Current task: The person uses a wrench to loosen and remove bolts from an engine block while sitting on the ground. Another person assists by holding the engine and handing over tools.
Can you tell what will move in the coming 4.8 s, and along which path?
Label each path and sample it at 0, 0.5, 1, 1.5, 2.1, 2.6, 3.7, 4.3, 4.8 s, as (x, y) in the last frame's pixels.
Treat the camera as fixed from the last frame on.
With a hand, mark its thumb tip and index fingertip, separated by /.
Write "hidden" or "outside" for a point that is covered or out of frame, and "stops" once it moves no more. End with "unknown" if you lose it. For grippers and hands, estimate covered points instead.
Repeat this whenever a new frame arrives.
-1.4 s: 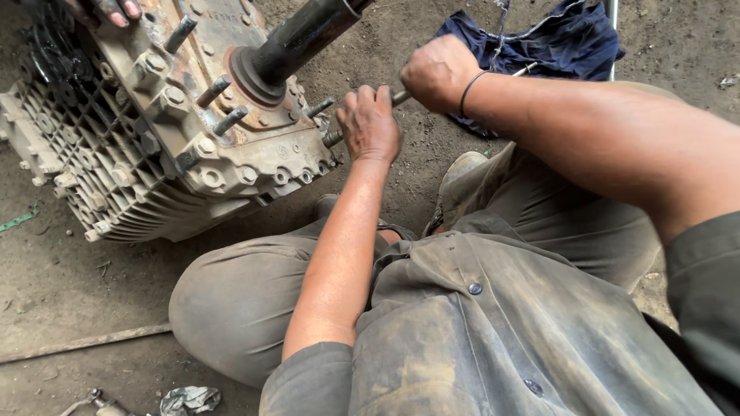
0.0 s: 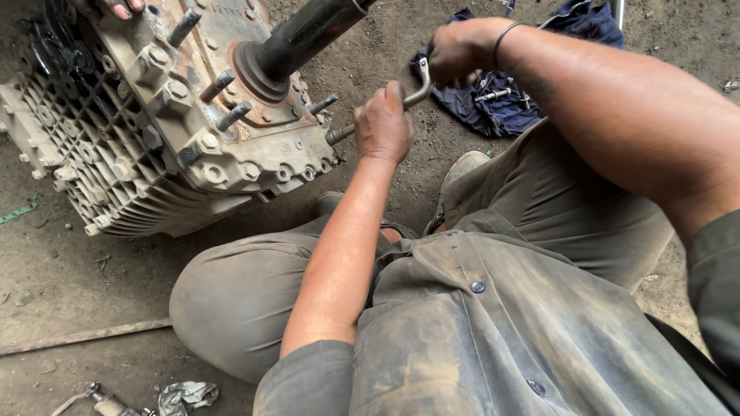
right hand: (437, 78)/(442, 89) (449, 108)/(461, 117) (448, 130)/(453, 141) (432, 98)/(421, 101) (448, 123)/(454, 114) (406, 115)/(453, 118) (397, 83)/(435, 94) (425, 79)/(440, 79) (413, 79)/(421, 95)

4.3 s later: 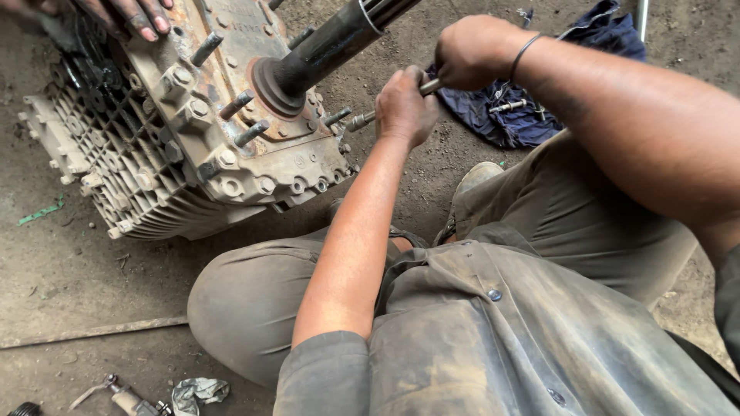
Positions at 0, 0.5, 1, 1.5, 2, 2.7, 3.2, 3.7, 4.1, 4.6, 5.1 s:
L-shaped steel socket wrench: (405, 98) (399, 102) (391, 95) (393, 100) (391, 95) (401, 85) (396, 86) (401, 71) (402, 77) (400, 73) (397, 81)
left hand: (427, 96)/(425, 90) (414, 100)/(415, 100) (405, 106)/(410, 90) (398, 96)/(402, 100) (393, 98)/(396, 86) (400, 96)/(394, 83) (399, 87)/(397, 69) (392, 80)/(394, 81) (399, 87)/(394, 83) (392, 87)/(394, 80) (385, 85)/(390, 82)
right hand: (441, 77)/(457, 77) (428, 77)/(436, 93) (410, 83)/(421, 96) (446, 116)/(434, 94) (431, 70)/(443, 73) (457, 71)/(456, 70) (436, 47)/(438, 29) (453, 81)/(456, 79) (461, 45)/(451, 45) (449, 84)/(468, 98) (442, 35)/(450, 52)

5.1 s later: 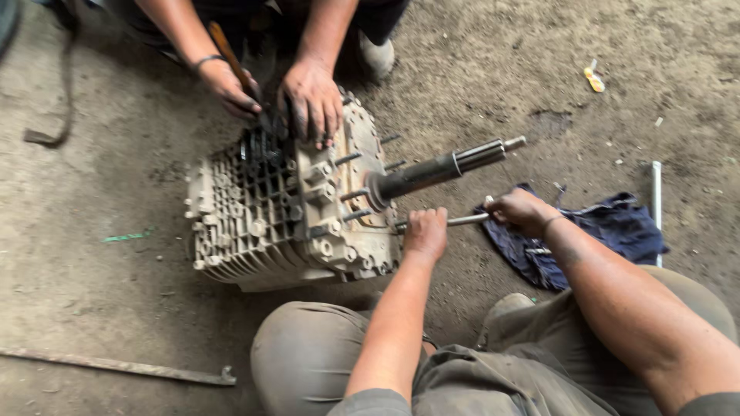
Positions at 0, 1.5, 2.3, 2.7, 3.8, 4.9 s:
L-shaped steel socket wrench: (446, 222) (445, 223) (453, 201) (443, 208) (438, 211) hidden
left hand: (438, 222)/(441, 221) (436, 227)/(439, 220) (455, 200)/(451, 205) (435, 209)/(441, 200) (446, 213)/(453, 205) (452, 212)/(449, 198)
right hand: (484, 204)/(487, 215) (479, 223)/(490, 234) (496, 209)/(495, 204) (482, 211)/(476, 213) (471, 217)/(478, 221) (454, 204)/(455, 205)

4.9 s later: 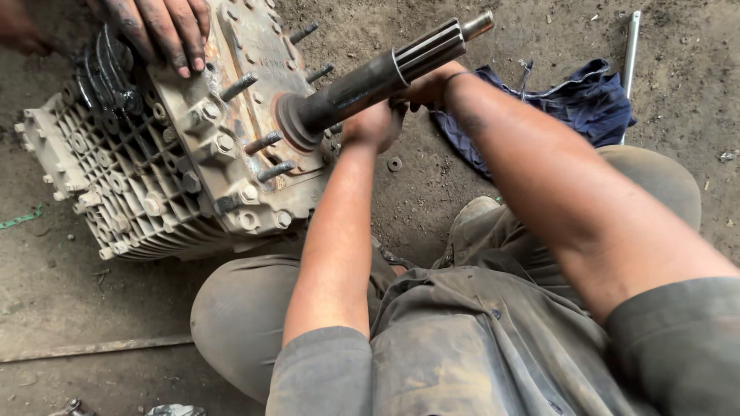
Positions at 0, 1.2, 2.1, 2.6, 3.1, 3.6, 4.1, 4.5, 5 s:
L-shaped steel socket wrench: hidden (381, 105) (390, 98) (394, 97) (391, 110) (399, 105) (408, 101) (404, 109) (411, 86)
left hand: (399, 107)/(393, 87) (394, 111)/(390, 93) (379, 95)/(380, 100) (388, 107)/(376, 98) (399, 118)/(387, 96) (395, 108)/(397, 97) (402, 108)/(389, 95) (405, 108)/(402, 88) (398, 82)/(392, 78)
right hand: (400, 95)/(401, 95) (408, 71)/(418, 77) (430, 90)/(425, 66) (435, 83)/(425, 92) (407, 78)/(407, 75) (409, 91)/(409, 93) (439, 84)/(434, 91) (422, 86)/(421, 68) (447, 83)/(438, 82)

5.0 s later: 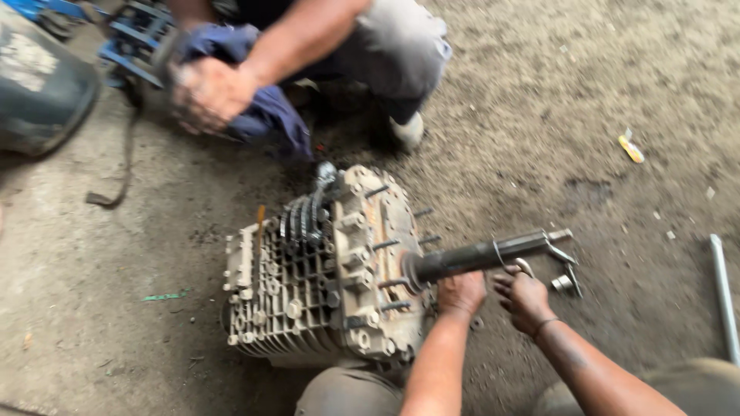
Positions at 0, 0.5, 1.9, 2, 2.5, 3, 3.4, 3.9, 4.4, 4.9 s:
L-shaped steel socket wrench: (486, 268) (477, 273) (467, 271) (467, 270) (476, 266) (471, 276) (470, 274) (469, 274) (532, 303) (274, 333)
left hand: (477, 263)/(471, 258) (467, 277)/(466, 262) (454, 269)/(453, 257) (454, 266)/(451, 264) (459, 273)/(463, 262) (476, 273)/(480, 261) (474, 276)/(472, 265) (474, 276)/(475, 267) (526, 308)/(532, 296) (285, 321)/(288, 314)
right hand: (516, 273)/(508, 270) (510, 271)/(501, 266) (496, 264)/(497, 255) (499, 265)/(501, 261) (514, 272)/(507, 264) (493, 248)/(485, 252) (499, 282)/(493, 282) (505, 298)/(509, 310) (479, 281)/(482, 290) (417, 278)/(412, 275)

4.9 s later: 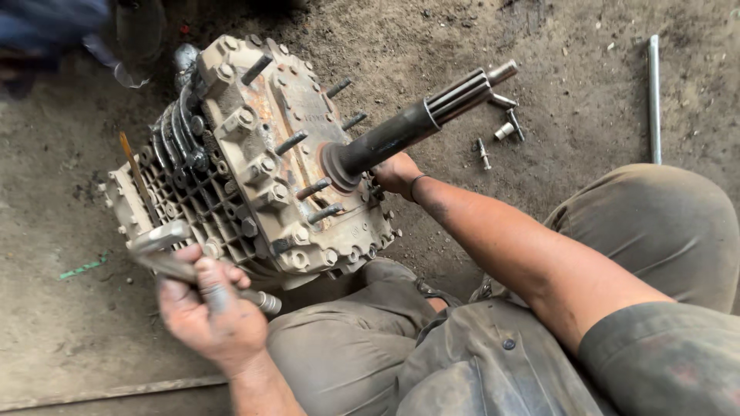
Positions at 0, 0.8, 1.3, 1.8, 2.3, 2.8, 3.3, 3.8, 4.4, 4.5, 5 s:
L-shaped steel socket wrench: (194, 275) (216, 247) (208, 245) (213, 237) (237, 222) (246, 217) (248, 221) (255, 222) stops
dark steel bolt: hidden hidden hidden hidden hidden hidden (419, 158) (395, 200) (407, 204) stops
left hand: (204, 257)/(206, 247) (212, 229)/(214, 218) (206, 230)/(206, 220) (214, 223)/(214, 214) (241, 209)/(243, 201) (252, 205)/(254, 199) (254, 208)/(255, 201) (264, 206)/(265, 201) stops
right hand: (367, 161)/(362, 159) (390, 133)/(395, 142) (367, 146)/(373, 154) (365, 147)/(367, 149) (360, 143)/(361, 148) (363, 144)/(367, 149) (411, 151)/(414, 156) (382, 179)/(387, 181) stops

